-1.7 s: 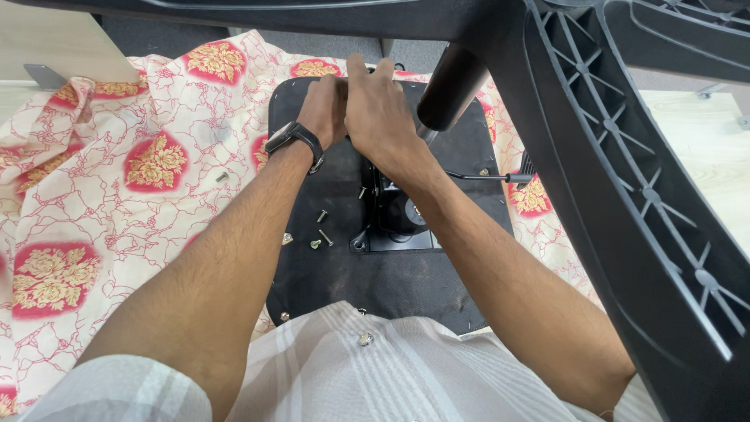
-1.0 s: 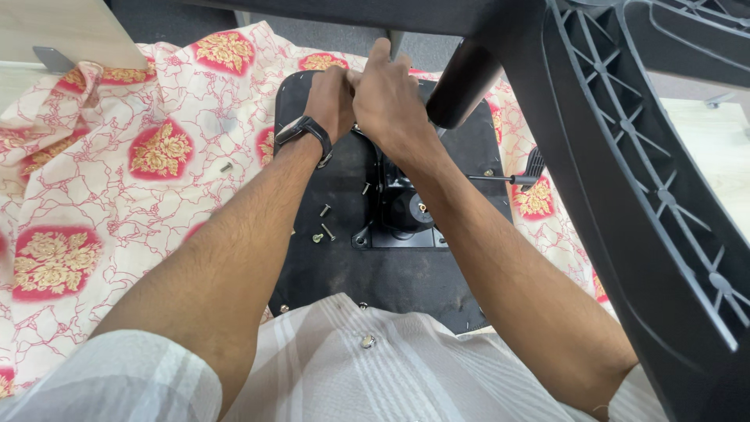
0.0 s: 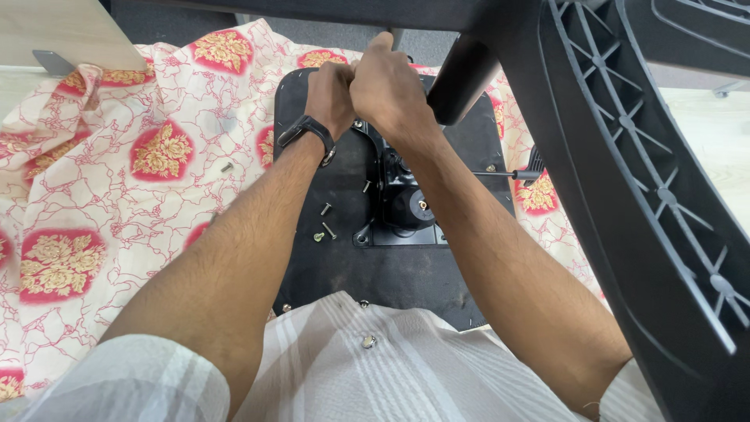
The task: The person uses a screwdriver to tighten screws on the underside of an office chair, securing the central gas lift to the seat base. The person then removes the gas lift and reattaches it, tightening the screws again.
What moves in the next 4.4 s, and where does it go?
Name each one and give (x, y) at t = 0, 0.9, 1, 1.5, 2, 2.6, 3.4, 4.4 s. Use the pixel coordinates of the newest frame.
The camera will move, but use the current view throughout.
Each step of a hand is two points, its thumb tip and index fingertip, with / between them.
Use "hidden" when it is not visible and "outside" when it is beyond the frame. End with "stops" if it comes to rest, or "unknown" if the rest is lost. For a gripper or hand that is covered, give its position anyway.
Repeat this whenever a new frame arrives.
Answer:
left hand: (363, 77)/(357, 94) (362, 81)/(359, 88) (369, 85)/(365, 85) (359, 91)/(361, 86) (362, 89)/(354, 91) (367, 94)/(369, 78) (370, 89)/(366, 85) (370, 93)/(370, 73)

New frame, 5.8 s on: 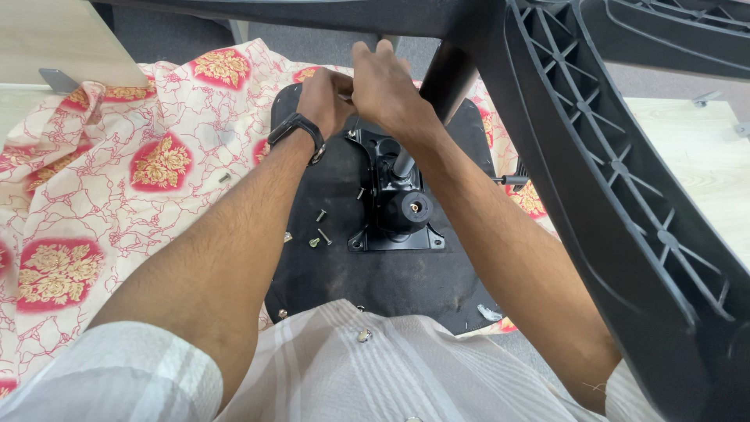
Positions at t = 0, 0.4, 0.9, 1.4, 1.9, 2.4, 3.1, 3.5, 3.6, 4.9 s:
right hand: (353, 90)/(363, 66) (349, 72)/(368, 68) (355, 90)/(359, 70) (351, 75)/(364, 59) (349, 74)/(363, 62) (352, 73)/(368, 61) (345, 82)/(365, 67) (345, 86)/(363, 70) (350, 81)/(372, 65) (344, 86)/(358, 69)

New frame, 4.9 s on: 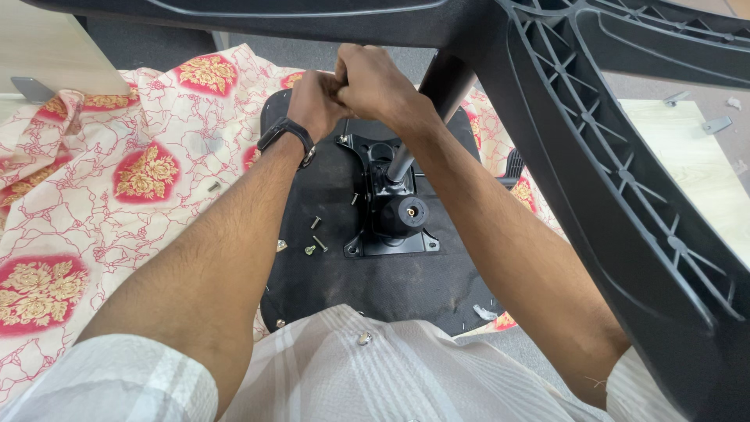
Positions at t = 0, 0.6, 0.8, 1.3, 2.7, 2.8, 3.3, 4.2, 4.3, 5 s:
right hand: (336, 89)/(350, 72) (353, 85)/(363, 70) (354, 91)/(353, 70) (346, 84)/(360, 71) (341, 78)/(360, 65) (345, 76)/(354, 57) (351, 69)/(353, 68) (357, 70)/(355, 62) (355, 65)/(359, 63) (354, 71)/(358, 67)

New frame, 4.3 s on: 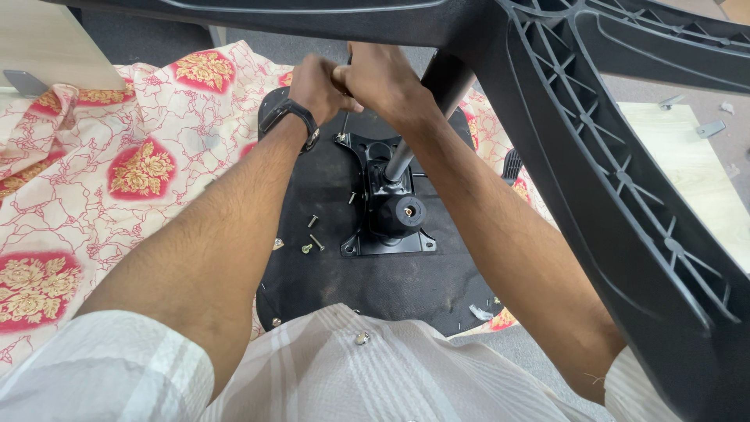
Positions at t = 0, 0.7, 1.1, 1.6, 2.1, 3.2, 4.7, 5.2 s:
black-handled screwdriver: (349, 90) (349, 89) (349, 90) (348, 89) (343, 90) (344, 114) (346, 117) (341, 140)
silver screw: (341, 137) (340, 137) (341, 136) (342, 135) (337, 134) (336, 142) (319, 182) hidden
left hand: (356, 106)/(353, 89) (361, 105)/(357, 90) (358, 102)/(358, 88) (356, 110)/(351, 93) (353, 108)/(353, 86) (325, 155)/(334, 134) (322, 188)/(326, 187) (328, 197)/(328, 190)
right hand: (352, 66)/(355, 64) (350, 71)/(354, 68) (353, 63)/(356, 61) (351, 61)/(352, 63) (357, 82)/(348, 78) (351, 97)/(355, 96) (346, 114)/(353, 115) (345, 138)/(354, 129)

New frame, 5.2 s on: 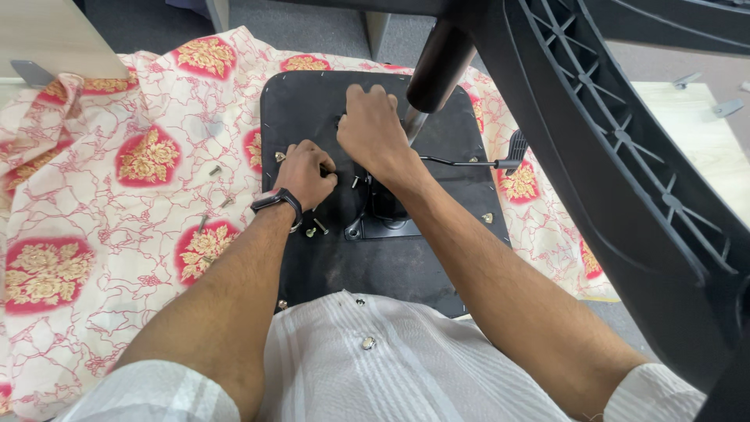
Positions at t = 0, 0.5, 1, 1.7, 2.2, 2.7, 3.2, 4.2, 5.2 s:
black-handled screwdriver: (343, 120) (329, 136) (339, 148) (332, 170) (333, 173) (341, 158) (349, 148) (368, 162) (333, 149)
left hand: (331, 178)/(330, 171) (330, 179)/(328, 179) (335, 179)/(330, 174) (355, 184)/(336, 180) (341, 188)/(333, 177) (337, 212)/(326, 161) (348, 200)/(353, 175) (329, 213)/(323, 188) (373, 133)/(363, 136)
right hand: (347, 118)/(357, 109) (345, 143)/(351, 133) (360, 162)/(360, 146) (353, 182)/(356, 166) (351, 182)/(353, 171) (366, 164)/(367, 159) (379, 152)/(378, 154) (414, 155)/(398, 164) (385, 184)/(441, 153)

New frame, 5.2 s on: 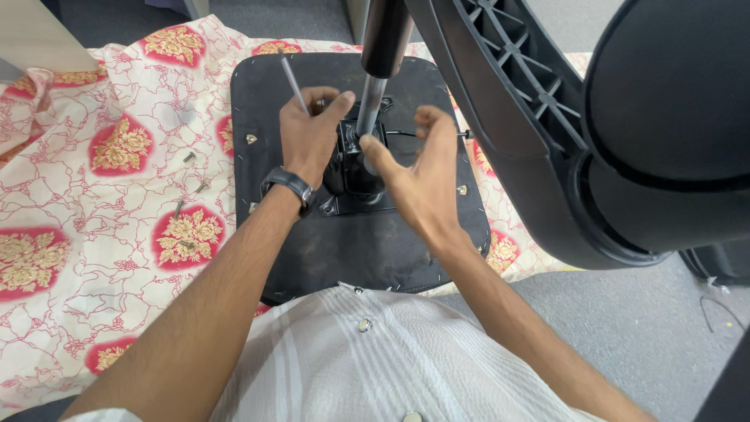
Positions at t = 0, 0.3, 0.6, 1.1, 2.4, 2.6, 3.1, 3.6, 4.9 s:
black-handled screwdriver: (305, 108) (340, 66) (355, 61) (344, 51) (280, 131) (287, 133) stops
chair base with gas lift and mounting plate: (386, 38) (392, 34) (394, 32) (376, 29) (342, 31) (340, 31) (343, 36) (342, 33) (350, 32)
left hand: (348, 95)/(339, 99) (391, 82)/(375, 67) (396, 76)/(384, 79) (385, 71)/(369, 73) (296, 165)/(276, 148) (298, 164)/(284, 156) (336, 179)/(331, 137) (345, 188)/(347, 121) (345, 182)/(344, 151)
right hand: (361, 142)/(418, 109) (430, 75)/(424, 40) (490, 39)/(471, 5) (520, 16)/outside (331, 166)/(361, 142) (329, 165)/(359, 139) (332, 157)/(362, 149) (340, 171)/(360, 138) (334, 160)/(358, 158)

